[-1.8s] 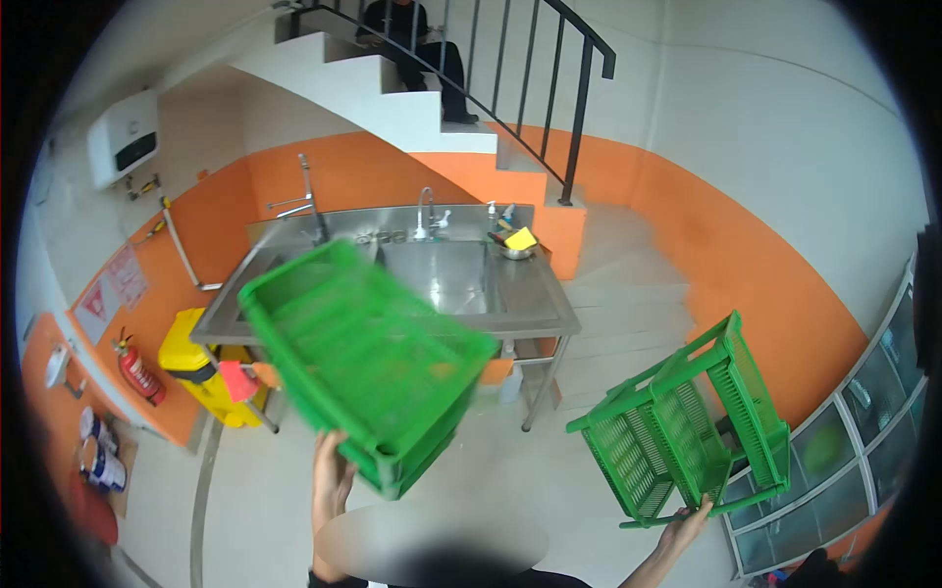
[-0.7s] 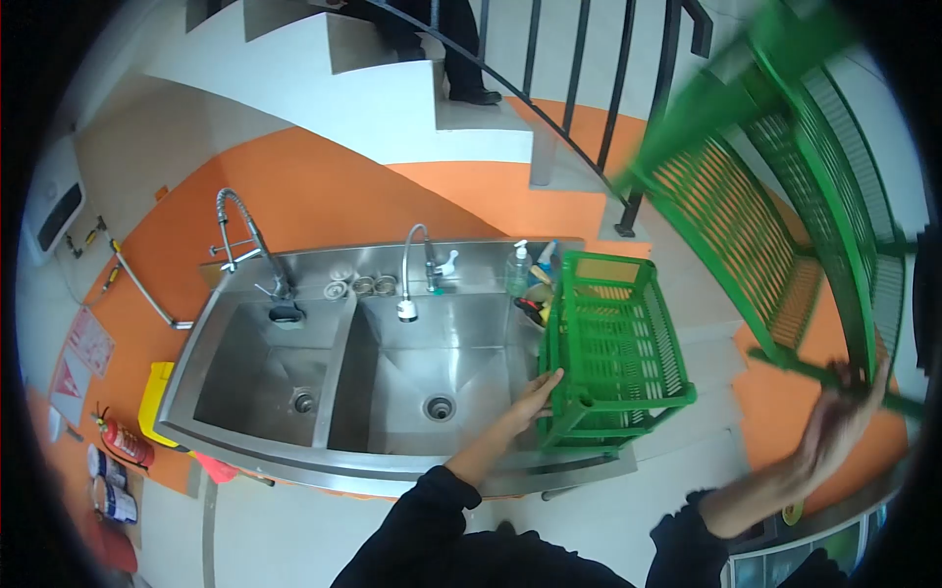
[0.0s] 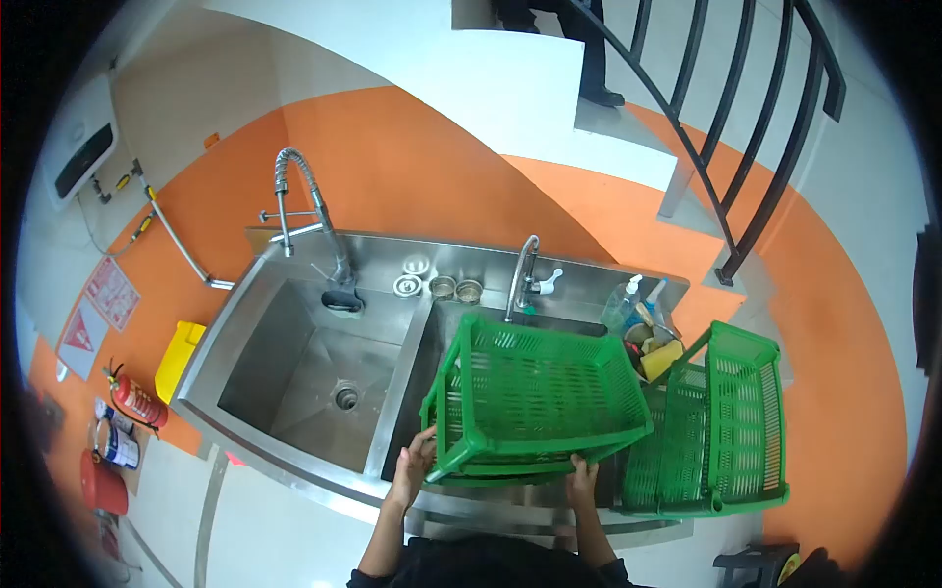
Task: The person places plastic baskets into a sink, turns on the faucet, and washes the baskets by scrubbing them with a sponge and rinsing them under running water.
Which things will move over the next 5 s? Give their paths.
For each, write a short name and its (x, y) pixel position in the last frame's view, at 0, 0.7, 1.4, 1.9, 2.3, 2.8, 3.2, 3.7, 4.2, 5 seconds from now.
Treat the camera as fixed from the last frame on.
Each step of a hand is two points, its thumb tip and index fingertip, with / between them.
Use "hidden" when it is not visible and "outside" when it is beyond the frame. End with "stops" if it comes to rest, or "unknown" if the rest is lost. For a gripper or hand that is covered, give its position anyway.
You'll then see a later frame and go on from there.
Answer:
green plastic tiered basket rack: (533, 400) (503, 389) (513, 380) (499, 397) (499, 392) stops
thin black stick: hidden hidden hidden hidden hidden hidden (499, 424) (560, 300) stops
left hand: (400, 446)/(437, 428) (456, 403)/(439, 401) (466, 380)/(453, 381) (456, 407)/(451, 401) (455, 406)/(447, 403) (456, 403)/(449, 400) (455, 405)/(448, 401) (453, 399)/(445, 399) (448, 395)/(445, 403) (455, 401)/(453, 410)
right hand: (573, 454)/(581, 446) (537, 421)/(556, 419) (557, 281)/(558, 268) (508, 418)/(504, 418) (500, 438)/(499, 434) (489, 437)/(492, 436) (487, 417)/(494, 425) (571, 307)/(570, 298) (484, 300)/(482, 293) (492, 337)/(491, 334)

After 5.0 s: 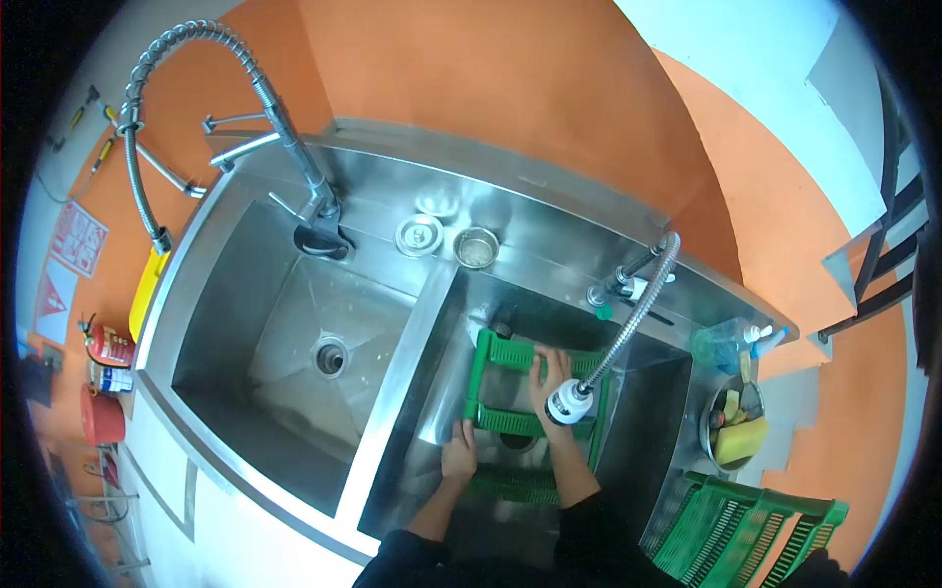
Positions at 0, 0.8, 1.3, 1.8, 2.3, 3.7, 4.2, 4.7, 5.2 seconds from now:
green plastic tiered basket rack: (536, 416) (532, 424) (540, 415) (542, 422) (551, 452) outside outside (122, 477) (249, 357)
round metal sink strainer: hidden (500, 322) (529, 459) (517, 441) hidden hidden hidden (516, 432) (516, 432)
left hand: (466, 422)/(462, 425) (468, 427)/(460, 432) (472, 415)/(467, 421) (467, 430)/(468, 441) (464, 463)/(470, 480) outside outside (128, 523)/(118, 502) (215, 396)/(208, 392)
right hand: (541, 357)/(541, 351) (516, 333)/(510, 311) (538, 467)/(542, 468) (511, 453)/(511, 439) (601, 486)/(615, 479) (613, 587)/(608, 587) outside (256, 559)/(271, 560) (299, 418)/(313, 418)

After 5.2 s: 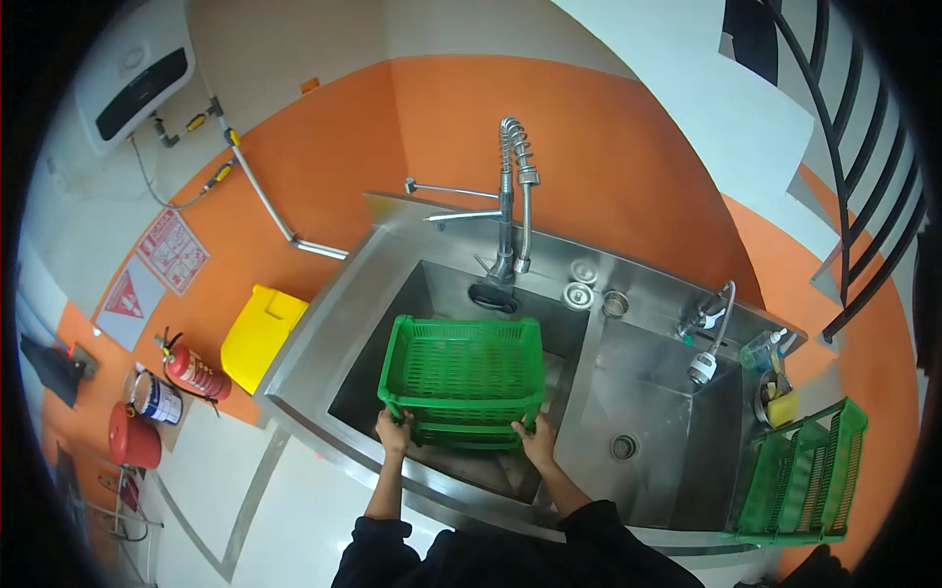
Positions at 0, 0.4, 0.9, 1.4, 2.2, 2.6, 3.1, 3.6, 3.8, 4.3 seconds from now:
green plastic tiered basket rack: (464, 376) (463, 385) (467, 397) (467, 398) (482, 367) (596, 386) (734, 439) (664, 444) (652, 425) (645, 434)
left hand: (406, 416)/(400, 412) (411, 424)/(408, 418) (397, 402)/(400, 400) (417, 426)/(418, 422) (408, 366)/(406, 355) (488, 353)/(475, 352) (654, 415)/(656, 393) (609, 455)/(604, 451) (606, 448)/(598, 439) (604, 451)/(604, 453)
right hand: (513, 420)/(526, 418) (508, 432)/(521, 426) (544, 386)/(530, 395) (519, 378)/(525, 394) (555, 380)/(555, 388) (706, 425)/(697, 424) (797, 486)/(790, 479) (722, 433)/(715, 433) (716, 370)/(721, 361) (687, 362)/(689, 355)

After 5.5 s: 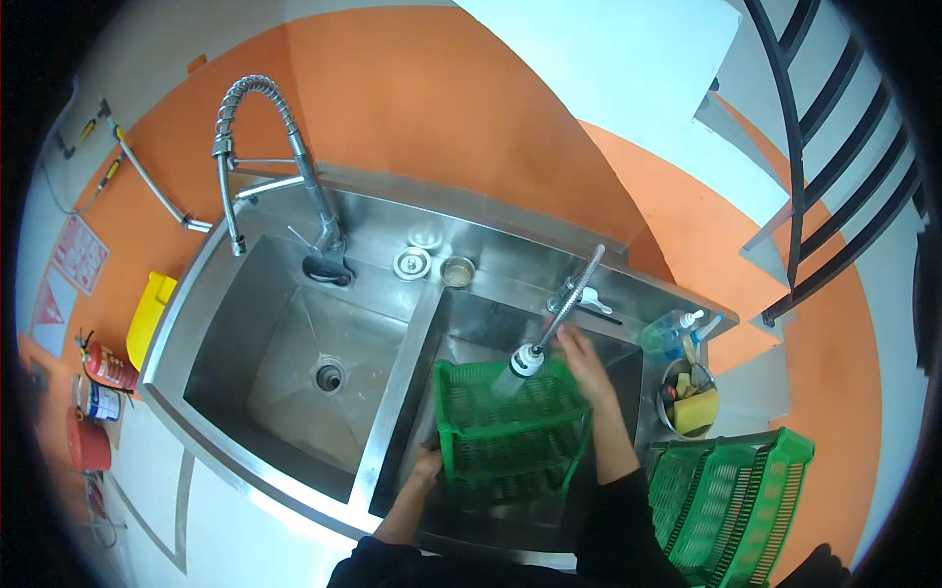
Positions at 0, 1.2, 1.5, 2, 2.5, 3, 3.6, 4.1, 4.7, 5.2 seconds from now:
green plastic tiered basket rack: (509, 426) (524, 418) (521, 402) (515, 405) (525, 391) (518, 382) (521, 388) (516, 390) stops
left hand: (452, 444)/(447, 436) (449, 435)/(448, 418) (446, 421)/(435, 407) (430, 411)/(415, 395) (453, 412)/(439, 371) (444, 412)/(432, 367) (446, 417)/(430, 375) stops
right hand: (557, 333)/(560, 319) (514, 367)/(530, 348) (509, 369)/(536, 346) (604, 324)/(612, 319) (605, 280)/(602, 284) (603, 288)/(599, 287) (642, 311)/(647, 298) (701, 382)/(710, 388) (727, 376)/(732, 378) (708, 372)/(704, 369)

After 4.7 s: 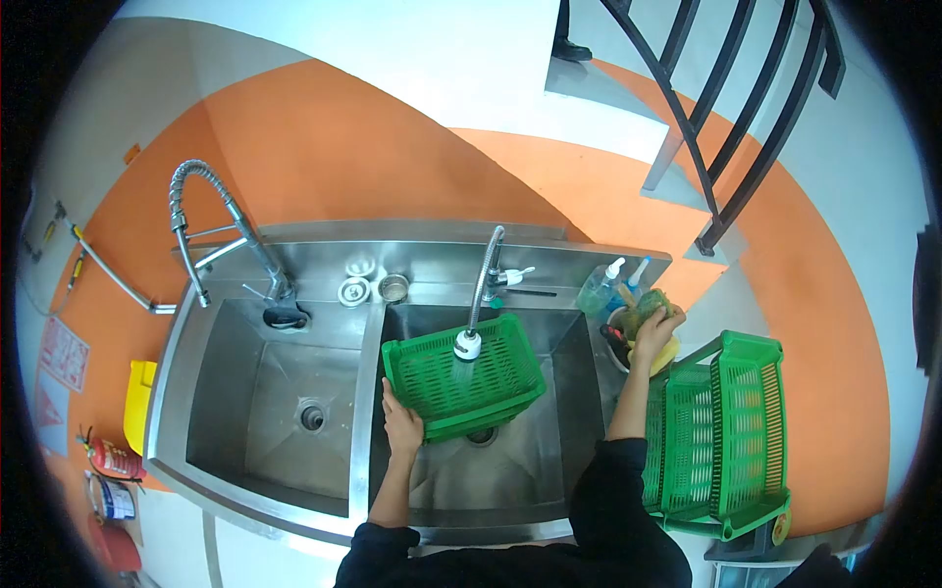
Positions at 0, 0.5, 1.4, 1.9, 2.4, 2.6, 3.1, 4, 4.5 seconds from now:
worn green and yellow scouring sponge: (646, 312) (625, 322) (440, 375) (410, 368) (453, 349) (400, 369) (455, 389) (501, 330) (450, 367)
left hand: (405, 410)/(380, 379) (404, 409)/(380, 380) (401, 395)/(382, 378) (399, 388)/(385, 373) (397, 386)/(377, 368) (394, 388)/(376, 373) (393, 385)/(373, 365) (404, 403)/(376, 366) (410, 422)/(382, 384)
right hand: (661, 305)/(668, 306) (641, 308)/(637, 306) (440, 381)/(440, 380) (412, 377)/(403, 371) (447, 353)/(446, 344) (407, 372)/(398, 359) (456, 398)/(444, 390) (488, 333)/(491, 330) (451, 374)/(455, 359)

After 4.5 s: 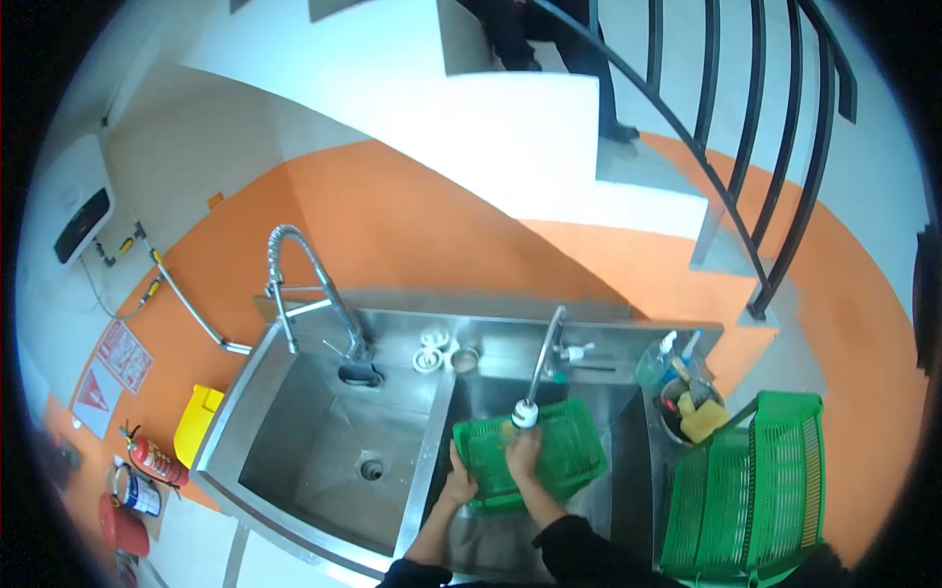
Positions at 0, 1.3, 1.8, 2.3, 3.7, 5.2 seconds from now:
worn green and yellow scouring sponge: (511, 432) (558, 409) (465, 433) (562, 404) (449, 427) (537, 425)
right hand: (511, 439)/(516, 425) (538, 417)/(546, 401) (444, 444)/(455, 419) (548, 413)/(553, 404) (454, 448)/(442, 437) (523, 420)/(529, 412)

